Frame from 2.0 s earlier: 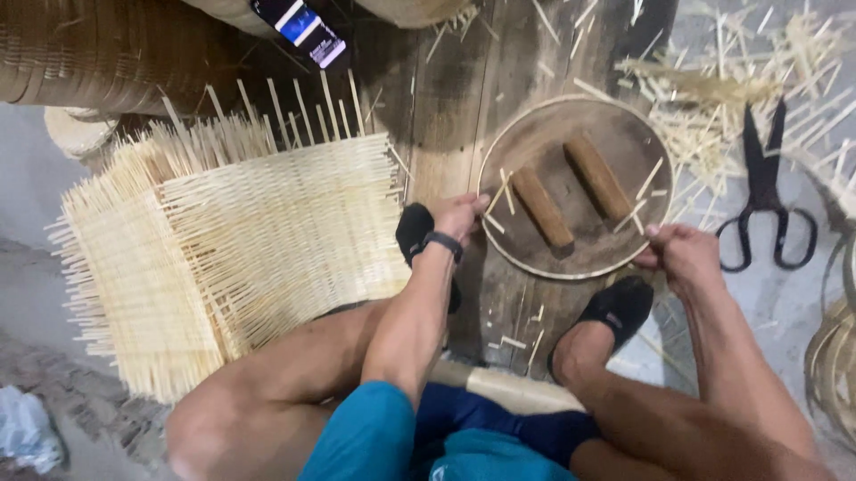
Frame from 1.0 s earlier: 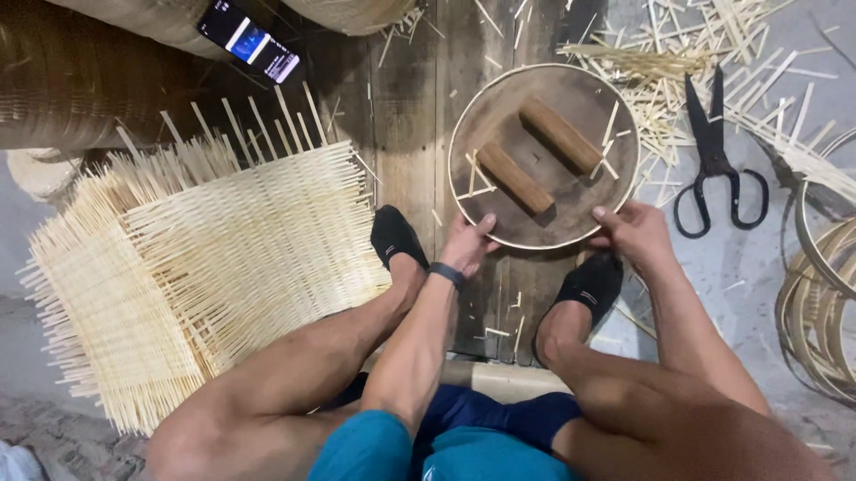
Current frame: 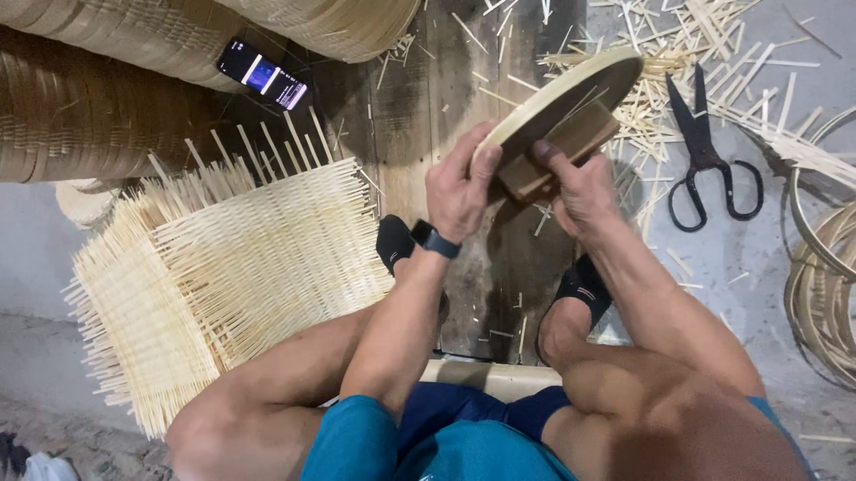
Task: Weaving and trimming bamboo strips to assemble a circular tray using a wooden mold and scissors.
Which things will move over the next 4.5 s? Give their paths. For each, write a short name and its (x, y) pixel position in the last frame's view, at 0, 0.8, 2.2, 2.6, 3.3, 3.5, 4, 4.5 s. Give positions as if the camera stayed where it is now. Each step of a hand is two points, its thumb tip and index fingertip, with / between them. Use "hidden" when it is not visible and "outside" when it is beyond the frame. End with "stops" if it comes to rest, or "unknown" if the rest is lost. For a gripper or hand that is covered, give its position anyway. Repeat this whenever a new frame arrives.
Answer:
round wooden mold with two handles: (564, 123) (586, 183) (549, 175) (550, 177) (546, 174) (549, 178) (542, 176) (528, 209)
round woven bamboo tray: (555, 107) (422, 108) (503, 15) hidden hidden hidden hidden hidden
woven bamboo mat: (272, 261) (272, 261) (272, 261) (272, 261) (272, 261) (272, 261) (245, 278) (288, 219)
left hand: (488, 153)/(492, 125) (306, 86)/(333, 114) (422, 131)/(443, 108) outside (258, 126)/(220, 70) (227, 278)/(141, 284) (213, 302)/(197, 309) (155, 250)/(114, 237)
right hand: (540, 153)/(542, 136) (616, 185)/(602, 167) (620, 221)/(604, 240) (625, 225)/(606, 243) (622, 220)/(603, 243) (625, 225)/(606, 246) (619, 229)/(604, 239) (611, 199)/(634, 144)

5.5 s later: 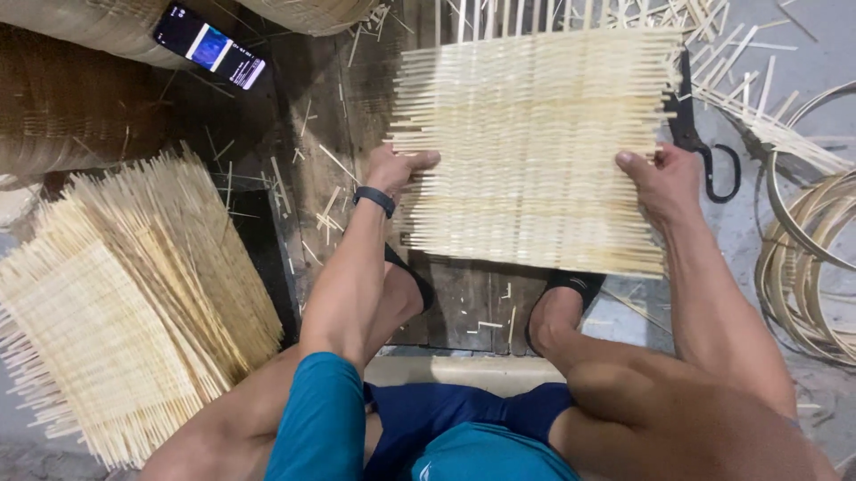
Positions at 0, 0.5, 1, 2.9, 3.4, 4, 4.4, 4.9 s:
bamboo hoop: (823, 180) (823, 180) (823, 180) (652, 272) (608, 311) (532, 125) (538, 123) (518, 133)
left hand: (435, 156)/(424, 147) (454, 167)/(427, 123) (505, 236)/(541, 177) (538, 191)/(573, 165) (464, 157)/(493, 231) (336, 105)/(369, 118) (352, 116)/(372, 160) (357, 124)/(377, 139)
right hand: (619, 157)/(621, 145) (616, 148)/(622, 143) (621, 146)/(633, 147) (593, 175)/(677, 130) (514, 207)/(581, 202) (740, 39)/(690, 80) (746, 17)/(717, 85) (708, 53)/(673, 102)

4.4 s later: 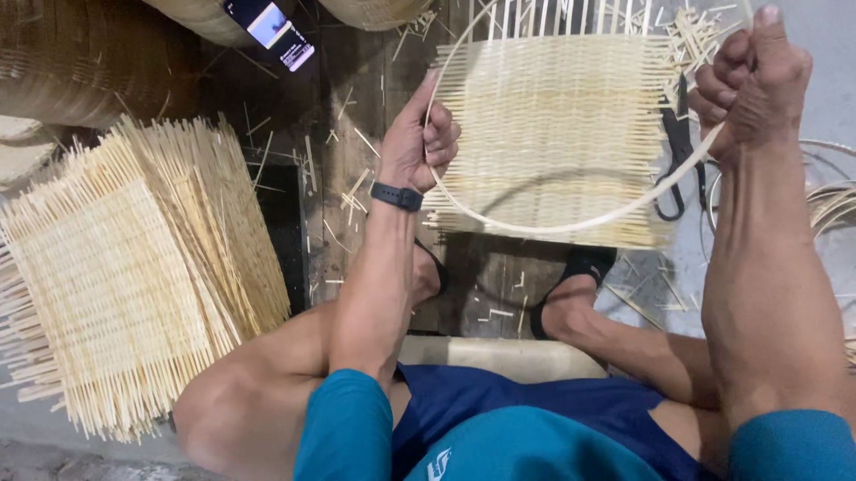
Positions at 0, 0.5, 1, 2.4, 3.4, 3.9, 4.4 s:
bamboo hoop: (588, 96) (564, 108) (542, 144) (552, 134) (547, 156) (545, 152) (536, 153)
left hand: (423, 76)/(436, 117) (423, 87)/(438, 103) (441, 133)/(440, 135) (459, 141)/(453, 134) (456, 156)/(450, 150) (546, 58)/(542, 46) (541, 53)/(537, 44)
right hand: (761, 22)/(734, 78) (728, 51)/(695, 94) (639, 135)/(644, 129) (639, 135)/(646, 129) (632, 156)/(641, 148) (495, 235)/(506, 178) (491, 235)/(497, 181)

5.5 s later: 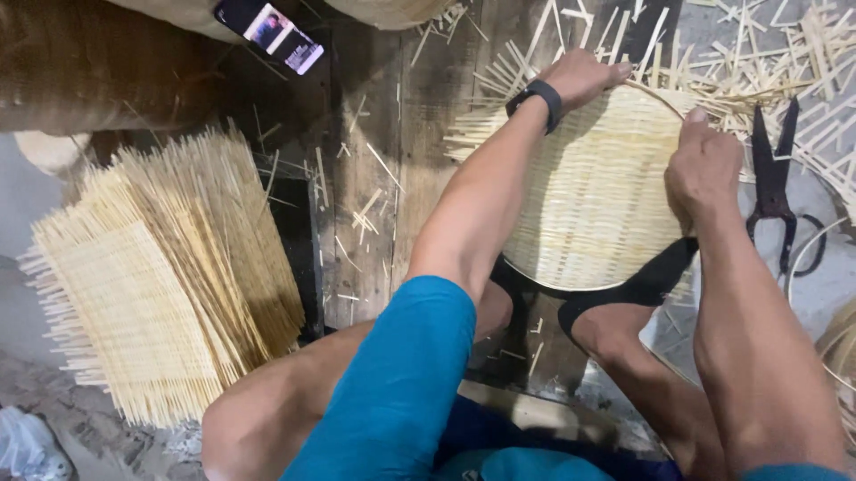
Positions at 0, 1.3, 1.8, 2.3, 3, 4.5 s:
woven bamboo mat: (595, 184) (596, 194) (609, 164) (655, 126) (579, 196) (585, 193)
bamboo hoop: (598, 184) (598, 200) (611, 172) (663, 133) (585, 195) (590, 191)
large black scissors: (773, 198) (773, 198) (773, 198) (773, 198) (769, 197) (752, 231)
left hand: (631, 67)/(597, 98) (523, 111)/(523, 123) (500, 139)/(499, 134) (484, 135)/(498, 133) (602, 171)/(513, 154) (605, 237)/(602, 138)
right hand: (698, 107)/(683, 147) (652, 103)/(653, 91) (814, 243)/(815, 249) (804, 201)/(786, 204) (734, 233)/(776, 223) (703, 249)/(712, 264)

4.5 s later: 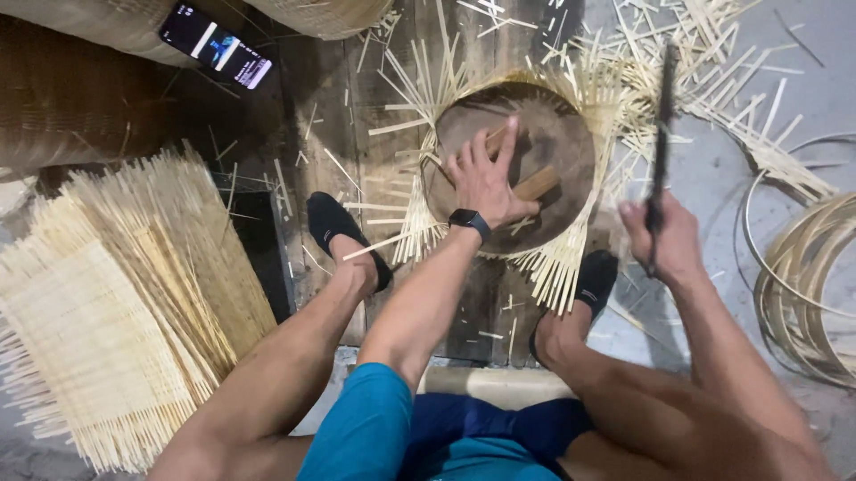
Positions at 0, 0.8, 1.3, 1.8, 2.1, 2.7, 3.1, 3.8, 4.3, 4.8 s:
bamboo hoop: (512, 167) (515, 170) (520, 173) (522, 175) (521, 174) (525, 180) (520, 183) (516, 180) stops
large black scissors: (659, 180) (619, 146) (603, 129) (610, 133) (634, 148) (611, 136) (626, 147) (585, 124) (590, 129) (627, 152)
left hand: (536, 209)/(510, 115) (547, 206)/(508, 117) (536, 224)/(529, 125) (511, 229)/(555, 140) (553, 225)/(491, 137) (531, 241)/(520, 142) (510, 242)/(536, 149) (551, 222)/(529, 144) (531, 233)/(542, 157) (518, 231)/(547, 165)
right hand: (622, 205)/(636, 219) (633, 180)/(670, 176) (628, 167)/(667, 151) (627, 171)/(663, 157) (651, 176)/(680, 169) (628, 172)/(677, 161) (647, 177)/(686, 170) (635, 147)/(654, 137) (633, 153)/(665, 157) (644, 189)/(680, 166)

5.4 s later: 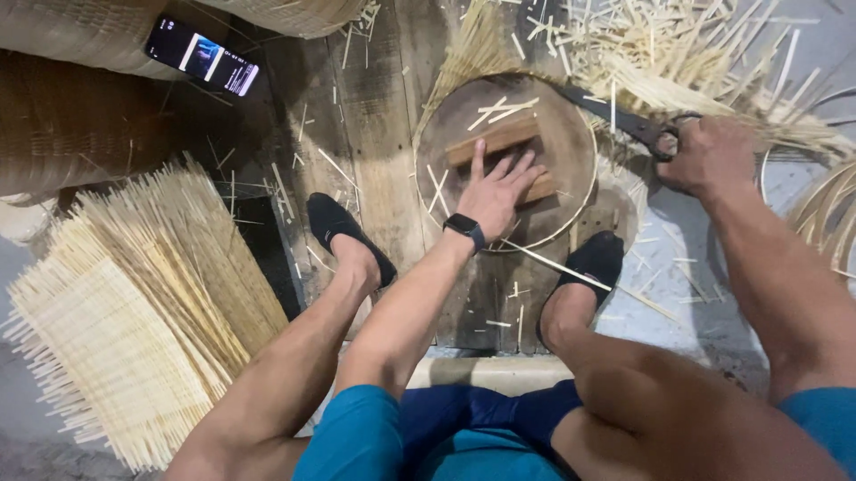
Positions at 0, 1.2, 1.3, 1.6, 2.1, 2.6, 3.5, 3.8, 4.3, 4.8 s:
large black scissors: (631, 126) (604, 115) (588, 105) (621, 119) (620, 119) (628, 96) (716, 74) (684, 95) (688, 109) (688, 109)
left hand: (503, 202)/(540, 162) (554, 159)/(472, 145) (558, 153)/(473, 146) (560, 178)/(487, 139) (548, 205)/(500, 142) (546, 211)/(503, 142) (541, 223)/(538, 204) (564, 291)/(566, 286) (573, 69)/(554, 80) (563, 100)/(548, 99)
right hand: (658, 155)/(684, 142) (623, 148)/(668, 130) (613, 145)/(657, 121) (646, 149)/(674, 151) (647, 155)/(664, 130) (646, 133)/(670, 116) (702, 109)/(732, 124) (652, 149)/(673, 143) (584, 135)/(584, 137) (576, 137)/(582, 139)

